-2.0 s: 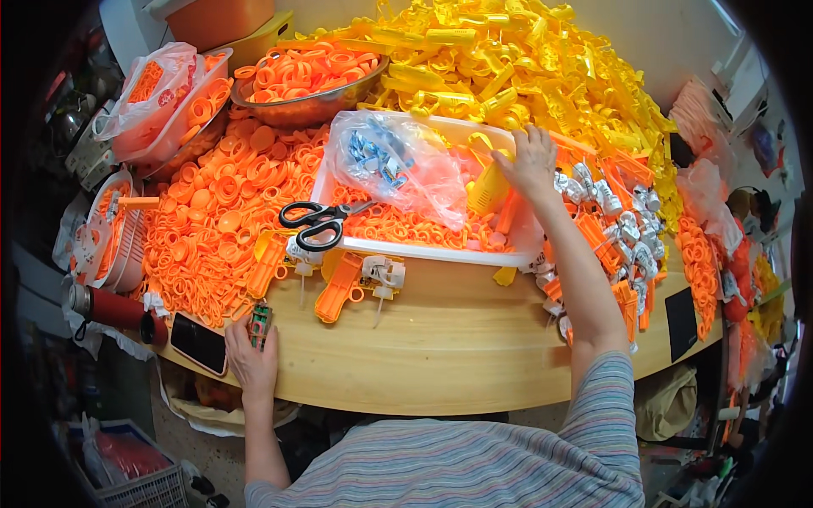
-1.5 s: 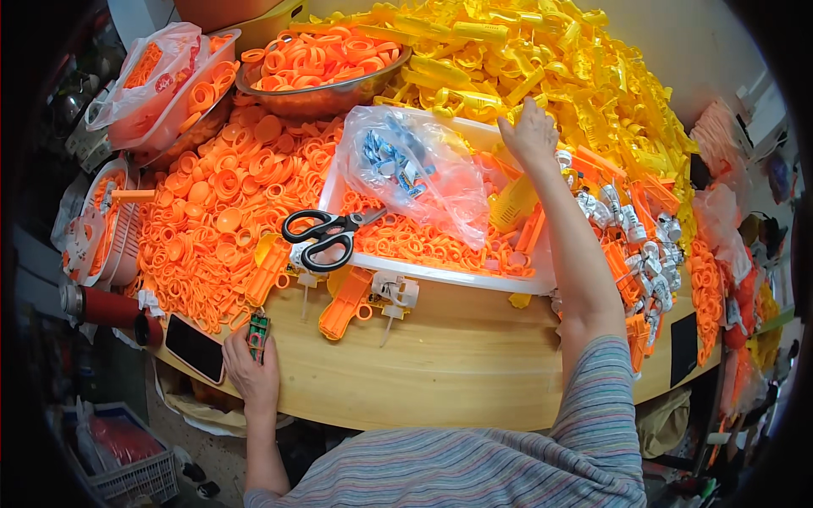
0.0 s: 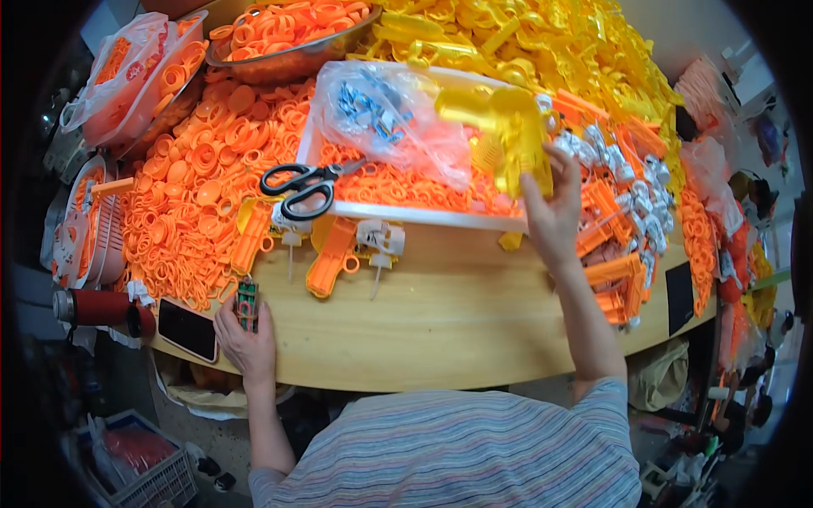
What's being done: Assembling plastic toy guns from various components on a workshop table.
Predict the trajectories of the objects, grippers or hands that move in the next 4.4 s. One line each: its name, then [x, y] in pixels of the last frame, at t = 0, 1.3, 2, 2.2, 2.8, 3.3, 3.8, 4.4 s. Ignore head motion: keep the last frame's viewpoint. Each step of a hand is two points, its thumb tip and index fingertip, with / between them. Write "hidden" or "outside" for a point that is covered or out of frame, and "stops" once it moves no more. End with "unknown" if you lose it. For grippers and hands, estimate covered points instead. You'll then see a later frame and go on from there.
yellow toy gun half shell: [511, 133] [444, 303] [444, 303] [445, 303] [446, 302] [445, 303] [451, 316] [451, 316]
orange wired battery compartment: hidden hidden hidden hidden [599, 122] [666, 175] [543, 292] [508, 248]
white motor unit with tube: hidden hidden hidden hidden [590, 99] [610, 185] [579, 234] [522, 310]
orange battery compartment with motor: hidden hidden hidden hidden [628, 73] [680, 122] [619, 202] [621, 230]
left hand: [259, 307]/[233, 298] [437, 343]/[432, 307] [438, 340]/[433, 308] [437, 340]/[433, 310] [434, 336]/[434, 309] [433, 337]/[429, 308] [551, 316]/[569, 268] [528, 260]/[526, 231]
right hand: [525, 176]/[545, 145] [530, 141]/[528, 116] [529, 117]/[525, 104] [508, 133]/[517, 121] [602, 85]/[600, 95] [665, 125]/[646, 132] [586, 210]/[565, 212] [600, 228]/[570, 232]

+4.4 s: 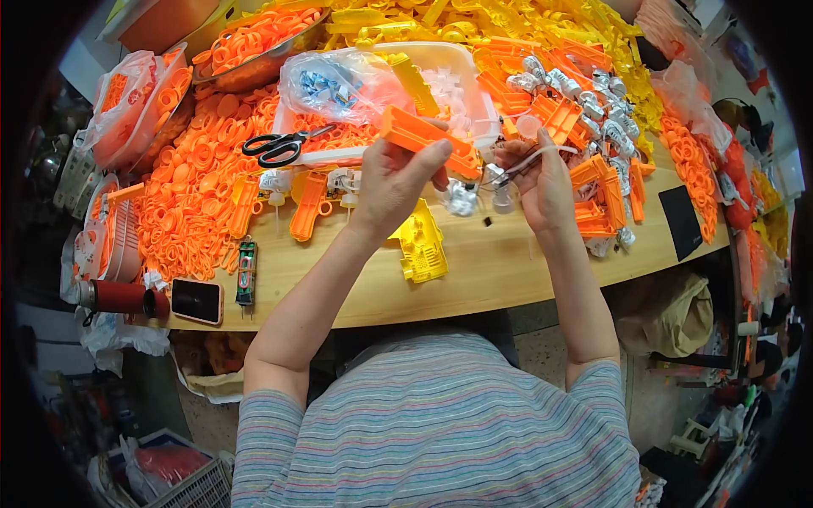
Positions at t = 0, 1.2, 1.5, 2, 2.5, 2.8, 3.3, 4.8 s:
orange wired battery compartment: [429, 142] [316, 188] [284, 216] [273, 221] [353, 235] [338, 230] [389, 304] [327, 281]
white motor unit with tube: [461, 198] [362, 230] [379, 240] [348, 252] [415, 267] [438, 254] [449, 245] [421, 253]
orange battery compartment with motor: [560, 123] [540, 155] stops
small translucent white cap: [527, 126] [457, 198] [455, 196] hidden hidden hidden hidden hidden
left hand: [447, 145]/[446, 129] [314, 183]/[328, 163] [265, 222]/[285, 187] [255, 223]/[277, 190] [356, 227]/[373, 199] [336, 235]/[351, 205] [418, 289]/[419, 284] [394, 250]/[400, 230]
right hand: [544, 131]/[515, 142] [456, 194]/[464, 179] [446, 197]/[458, 182] [427, 167]/[431, 157] [405, 283]/[423, 238] [444, 237]/[442, 220] [449, 224]/[447, 212] [412, 238]/[417, 218]

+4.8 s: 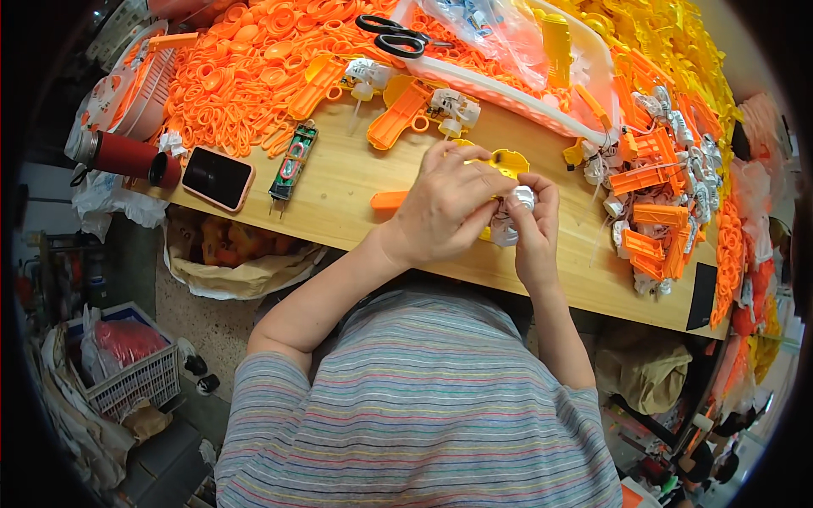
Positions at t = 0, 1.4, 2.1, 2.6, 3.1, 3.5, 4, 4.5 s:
white motor unit with tube: [512, 216] [535, 222] [527, 241] [527, 246] [546, 216] [522, 145] [543, 194] [540, 206]
left hand: [493, 202]/[512, 185] [480, 226]/[492, 189] [481, 215]/[477, 201] [491, 226]/[498, 216] [502, 216]/[500, 209] [501, 170]/[497, 163] [501, 189]/[495, 183] [505, 197]/[498, 192]
right hand: [512, 197]/[520, 179] [561, 179]/[531, 194] [545, 195]/[518, 217] [540, 200]/[516, 224] [542, 168]/[526, 191] [502, 115]/[508, 138] [544, 170]/[536, 167] [547, 203]/[543, 183]

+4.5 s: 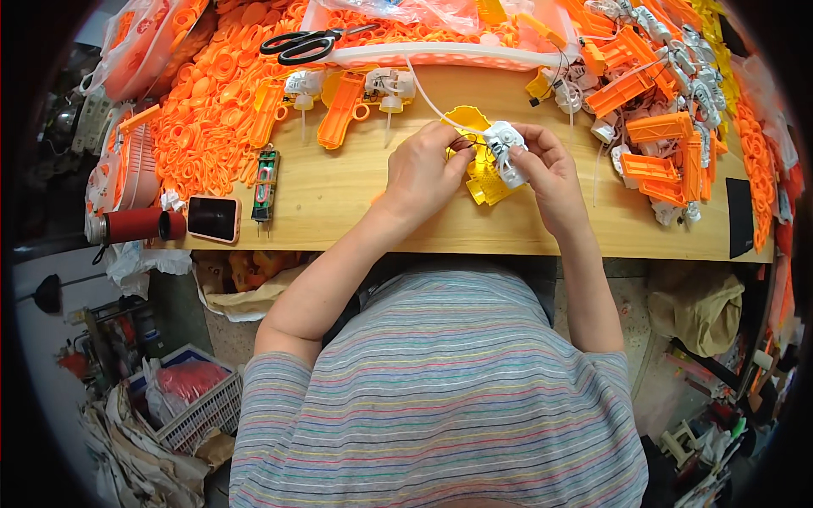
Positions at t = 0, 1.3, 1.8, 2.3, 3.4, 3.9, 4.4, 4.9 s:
yellow toy gun half shell: [484, 168] [484, 168] [495, 155] [489, 142] [459, 190] [469, 178] [472, 179] [465, 182]
orange wired battery compartment: hidden hidden [419, 229] [452, 232] [355, 183] stops
white motor unit with tube: [507, 152] [470, 141] [432, 120] [428, 122] [443, 127] [447, 140] [453, 146] [449, 154]
left hand: [468, 155]/[461, 152] [475, 162]/[468, 130] [464, 137]/[446, 115] [452, 146]/[432, 113] [455, 153]/[440, 119] [449, 167]/[435, 123] [452, 173]/[445, 129] [447, 181]/[438, 138]
right hand: [512, 147]/[506, 127] [492, 206]/[519, 132] [476, 191]/[545, 135] [482, 152]/[519, 113] [444, 177]/[475, 118] [459, 171]/[488, 114] [449, 188]/[477, 118] [442, 195]/[467, 127]

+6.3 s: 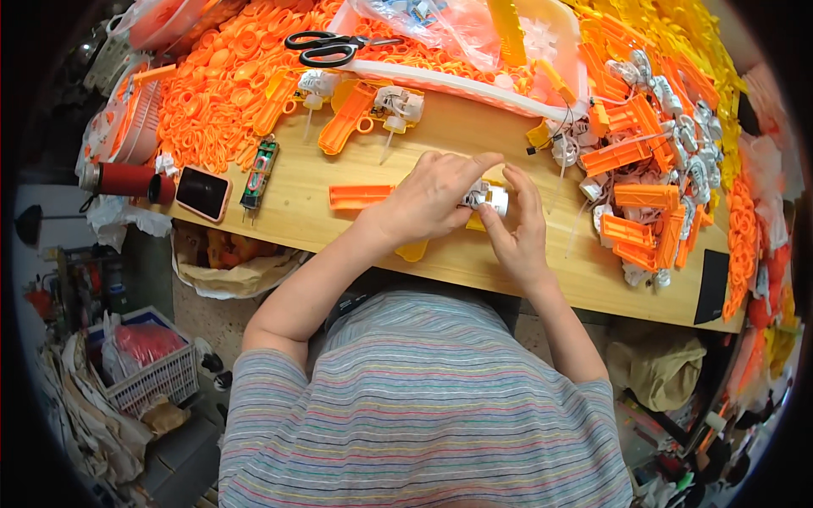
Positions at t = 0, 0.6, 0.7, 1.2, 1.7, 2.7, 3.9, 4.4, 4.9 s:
yellow toy gun half shell: [473, 218] [414, 180] stops
orange wired battery compartment: [365, 197] [365, 197] [365, 197] [365, 197] [365, 197] [365, 197] [396, 186] [413, 173] [418, 176]
white motor unit with tube: [486, 198] [467, 197] [466, 197] [465, 200] [466, 192] [467, 197] stops
left hand: [470, 206]/[494, 153] [440, 205]/[444, 184] [436, 204]/[435, 192] [432, 190]/[429, 187] [427, 217]/[427, 218] [439, 186]/[439, 180] [417, 193]/[413, 159] [423, 182]/[426, 150] [425, 182]/[425, 152]
right hand: [485, 204]/[509, 174] [465, 204]/[479, 188] [463, 204]/[478, 193] [455, 211]/[465, 200] [462, 205]/[472, 196] [462, 209]/[478, 204] [459, 208]/[477, 203] [457, 208]/[474, 206] [455, 208]/[473, 196]

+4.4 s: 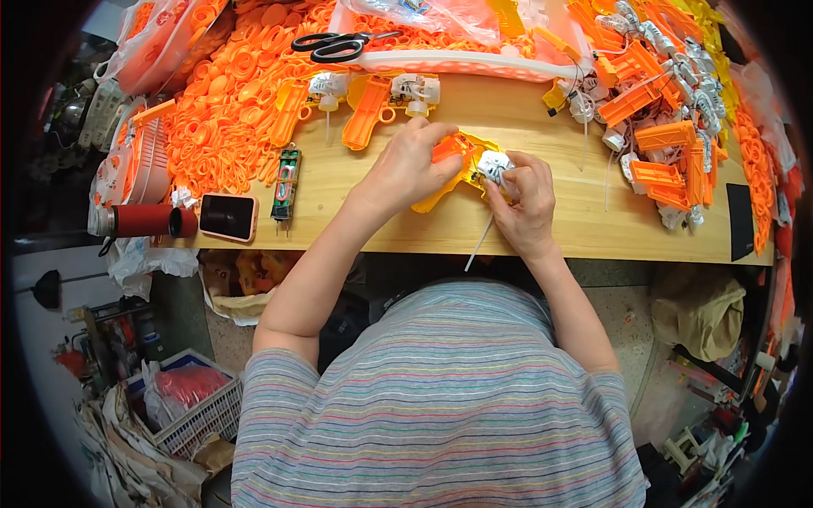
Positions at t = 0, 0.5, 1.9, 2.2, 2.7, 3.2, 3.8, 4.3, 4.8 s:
orange wired battery compartment: [445, 152] [451, 155] [440, 171] stops
white motor unit with tube: [498, 169] [497, 170] [489, 154] stops
small orange ring trigger: hidden hidden hidden hidden hidden [436, 90] [456, 138] [470, 175] hidden
left hand: [456, 160]/[451, 130] [457, 160]/[451, 131] [443, 75]/[440, 68] [412, 40]/[410, 38] [436, 33]/[429, 35] [442, 88]/[441, 81] [462, 182]/[466, 176] [467, 188]/[463, 184] [469, 188]/[465, 184]
right hand: [493, 181]/[510, 175] [491, 181]/[507, 164] [492, 171]/[502, 150] stops

